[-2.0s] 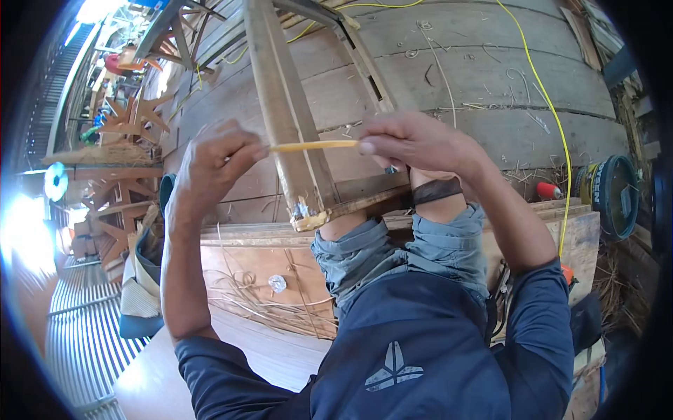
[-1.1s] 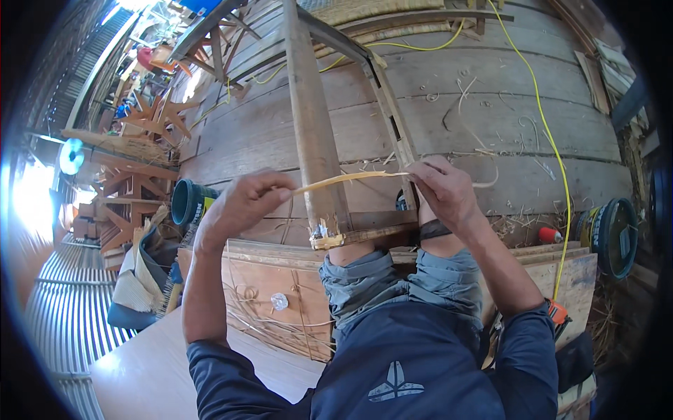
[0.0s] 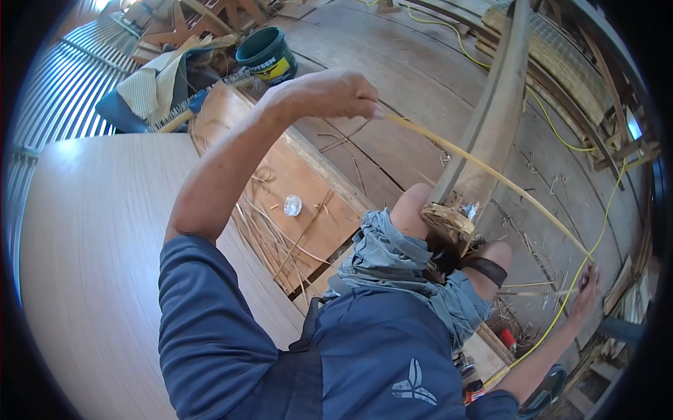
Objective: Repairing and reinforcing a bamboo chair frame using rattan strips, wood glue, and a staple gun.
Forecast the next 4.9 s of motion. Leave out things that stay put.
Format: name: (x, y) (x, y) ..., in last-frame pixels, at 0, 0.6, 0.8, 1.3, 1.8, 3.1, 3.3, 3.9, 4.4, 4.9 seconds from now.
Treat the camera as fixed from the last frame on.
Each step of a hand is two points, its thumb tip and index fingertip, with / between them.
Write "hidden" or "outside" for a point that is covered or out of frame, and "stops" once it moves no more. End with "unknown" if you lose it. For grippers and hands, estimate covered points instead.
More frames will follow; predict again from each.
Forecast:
long frayed rattan strip: (489, 170) (378, 121) (460, 114) (545, 117) (560, 127) (543, 338) hidden hidden hidden hidden
long yellow rattan strip: (279, 231) (279, 231) (279, 231) (279, 231) (221, 196) (551, 318) (488, 262) (491, 267) (498, 289) (521, 259)
orange pneumatic staple gun: (508, 401) (508, 401) (508, 401) (508, 401) (508, 401) (508, 401) (508, 401) (508, 401) (508, 401) (459, 399)
metal snips: hidden hidden hidden hidden hidden (471, 374) (471, 374) (462, 378) (494, 366) (466, 363)
left hand: (385, 110)/(362, 110) (193, 66)/(194, 68) (200, 13)/(201, 18) (255, 189)/(247, 197) (241, 214)/(246, 216) (555, 328)/(554, 325) (526, 322)/(525, 319) (518, 326)/(515, 325) (503, 344)/(499, 338) (630, 187)/(634, 185)
right hand: (598, 267)/(592, 264) (606, 314)/(602, 309) (599, 332)/(596, 325) (554, 348)/(557, 340) (584, 251)/(587, 243) (497, 377)/(497, 375) (440, 368)/(441, 371) (434, 386)/(431, 389) (489, 361)/(487, 356) (456, 397)/(462, 408)

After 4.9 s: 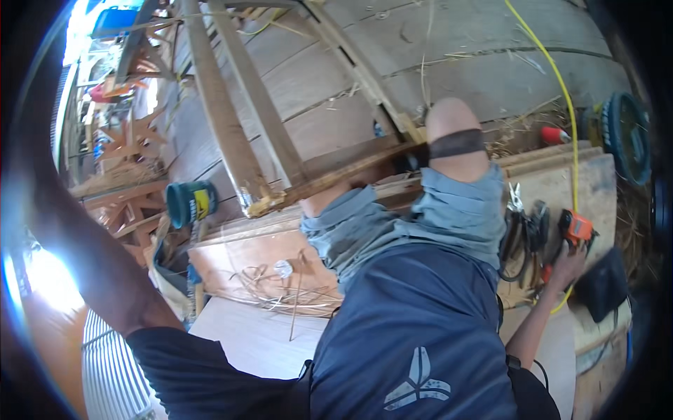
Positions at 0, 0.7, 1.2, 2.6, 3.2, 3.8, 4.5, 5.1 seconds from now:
long yellow rattan strip: (306, 153) (135, 160) (145, 170) (150, 172) (151, 172) (156, 170) (131, 158) (200, 151)
orange pneumatic staple gun: (568, 244) (600, 239) (430, 78) (321, 125) (311, 138) (312, 144) (309, 118) (508, 126)
left hand: (143, 10)/outside (203, 195)/(215, 170) (245, 214)/(258, 172) (267, 222)/(270, 201) (270, 227)/(274, 210) (270, 227)/(275, 210) (251, 226)/(252, 207) (193, 262)/(188, 241)
right hand: (565, 243)/(582, 243) (605, 228)/(604, 227) (475, 78)/(464, 111) (310, 114)/(321, 146) (289, 120)/(305, 146) (269, 121)/(295, 142) (301, 98)/(317, 130) (536, 112)/(540, 130)

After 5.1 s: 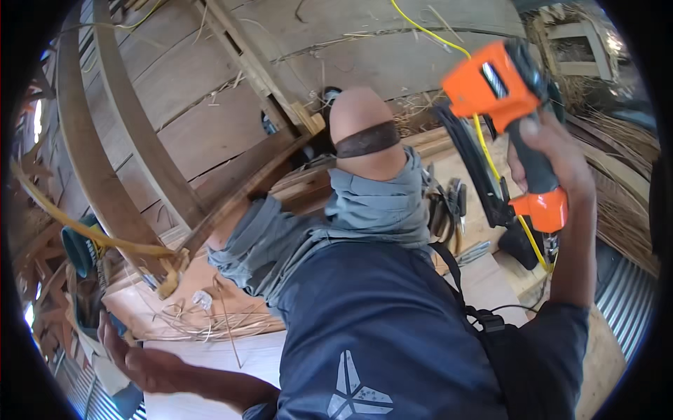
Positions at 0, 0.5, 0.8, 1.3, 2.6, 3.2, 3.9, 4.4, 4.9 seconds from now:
short rattan strip: hidden hidden hidden hidden (249, 318) (274, 323) (226, 269) (205, 265) (203, 262)
orange pneumatic staple gun: (507, 136) (495, 207) (481, 205) hidden hidden hidden (498, 213) (498, 213) (487, 210)
left hand: (124, 364)/(103, 331) (152, 334)/(133, 299) (160, 326)/(149, 293) (247, 283)/(243, 277) (259, 321)/(260, 317) (284, 337)/(287, 332) (239, 297)/(242, 294) (219, 288)/(211, 277) (214, 279)/(218, 271)
right hand: (520, 117)/(507, 127) (488, 201)/(507, 198) (471, 201)/(496, 199) (466, 136)/(463, 139) (329, 144)/(330, 141) (301, 215)/(291, 210) (224, 273)/(217, 272) (452, 155)/(455, 140) (466, 214)/(489, 208)

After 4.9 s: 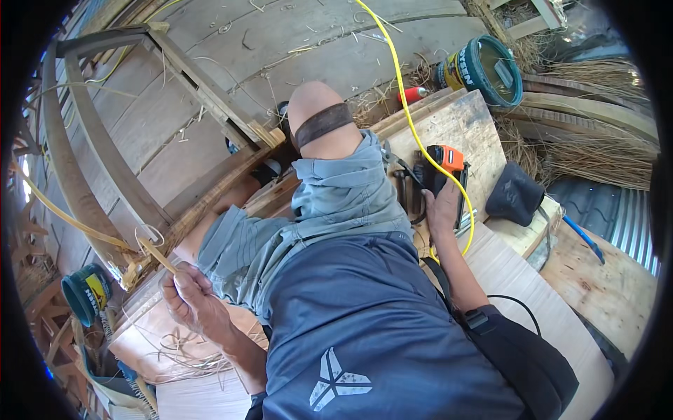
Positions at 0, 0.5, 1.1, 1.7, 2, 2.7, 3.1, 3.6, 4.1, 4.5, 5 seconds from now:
short rattan strip: (163, 260) (194, 257) (173, 280) (148, 278) (146, 276) (155, 279) (154, 279) (206, 287) (207, 280) (193, 289) (207, 286)
orange pneumatic staple gun: (444, 178) (466, 200) (331, 103) (220, 166) (208, 189) (194, 201) (194, 198) (197, 199) (200, 205) (225, 168) (243, 160)
left hand: (175, 277)/(179, 271) (203, 281)/(203, 282) (188, 297)/(195, 306) (164, 291)/(174, 301) (161, 291)/(171, 299) (165, 287)/(175, 297) (163, 287)/(175, 301) (195, 290)/(161, 295) (160, 269)/(160, 258) (155, 267)/(156, 269) (193, 284)/(195, 289)
right hand: (427, 191)/(450, 178) (470, 213)/(475, 207) (398, 131)/(355, 118) (235, 181)/(225, 185) (220, 206)/(213, 212) (205, 222)/(204, 225) (207, 214)/(205, 223) (211, 209)/(205, 220) (217, 202)/(212, 214) (245, 155)/(230, 171) (257, 144)/(239, 159)

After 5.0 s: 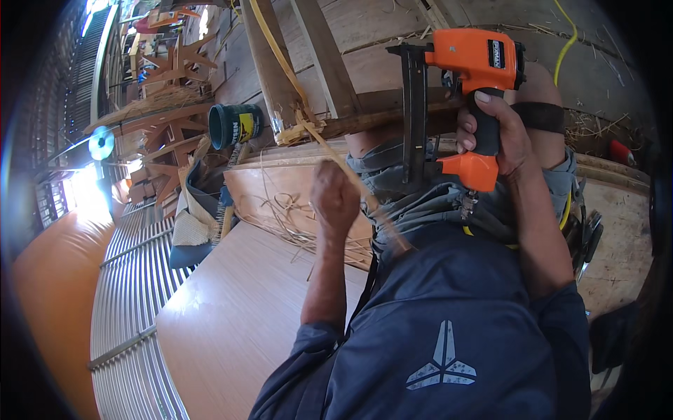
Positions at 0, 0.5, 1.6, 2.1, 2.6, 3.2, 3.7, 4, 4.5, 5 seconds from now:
wooden chair frame: (347, 52) (347, 52) (358, 45) outside outside outside outside outside outside (475, 4)
short rattan strip: (355, 184) (356, 183) (275, 171) (339, 143) (351, 116) (373, 35) outside outside outside outside
orange pneumatic staple gun: (468, 105) (465, 109) (493, 110) (639, 201) (600, 255) (584, 255) (554, 393) outside (297, 102) (252, 114)
left hand: (344, 174)/(343, 179) (347, 161)/(319, 145) (279, 139)/(292, 128) (368, 84)/(360, 74) (371, 73)/(380, 52) (404, 14)/outside outside outside outside outside
right hand: (481, 96)/(456, 98) (480, 98)/(455, 100) (516, 97)/(490, 96) unknown

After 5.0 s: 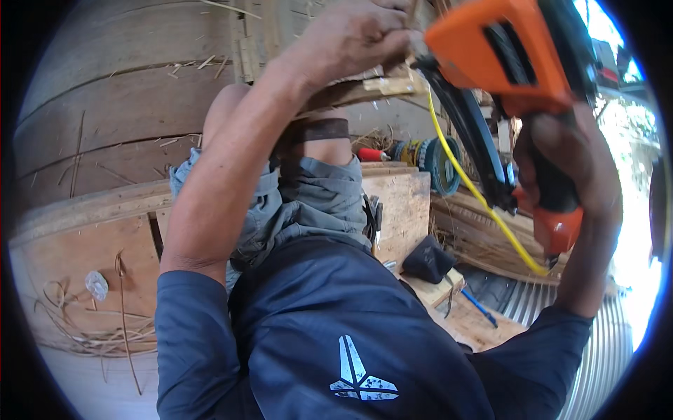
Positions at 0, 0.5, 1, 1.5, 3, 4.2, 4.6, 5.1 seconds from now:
wooden chair frame: (321, 47) (319, 28) (317, 36) (306, 22) (312, 16) (305, 34) (309, 32) (316, 35)
short rattan strip: (410, 26) (394, 20) (350, 37) stops
orange pneumatic staple gun: (520, 110) (500, 198) (404, 219) (398, 226) stops
dark claw hammer: hidden hidden (372, 228) (365, 216) (418, 234) (507, 62) (498, 52) (435, 131)
left hand: (411, 41)/(409, 40) (395, 35)/(389, 20) (317, 12)/(308, 22) outside/(290, 18) (359, 92)/(303, 59) (379, 86)/(314, 77) (383, 88)/(312, 82) (359, 78)/(304, 68)
right hand: (532, 127)/(513, 118) (499, 211)/(493, 190) (396, 217)/(410, 216) (367, 211)/(376, 205) (453, 197)/(449, 194) (513, 103)/(504, 75) (477, 98)/(479, 77) (433, 149)/(432, 159)

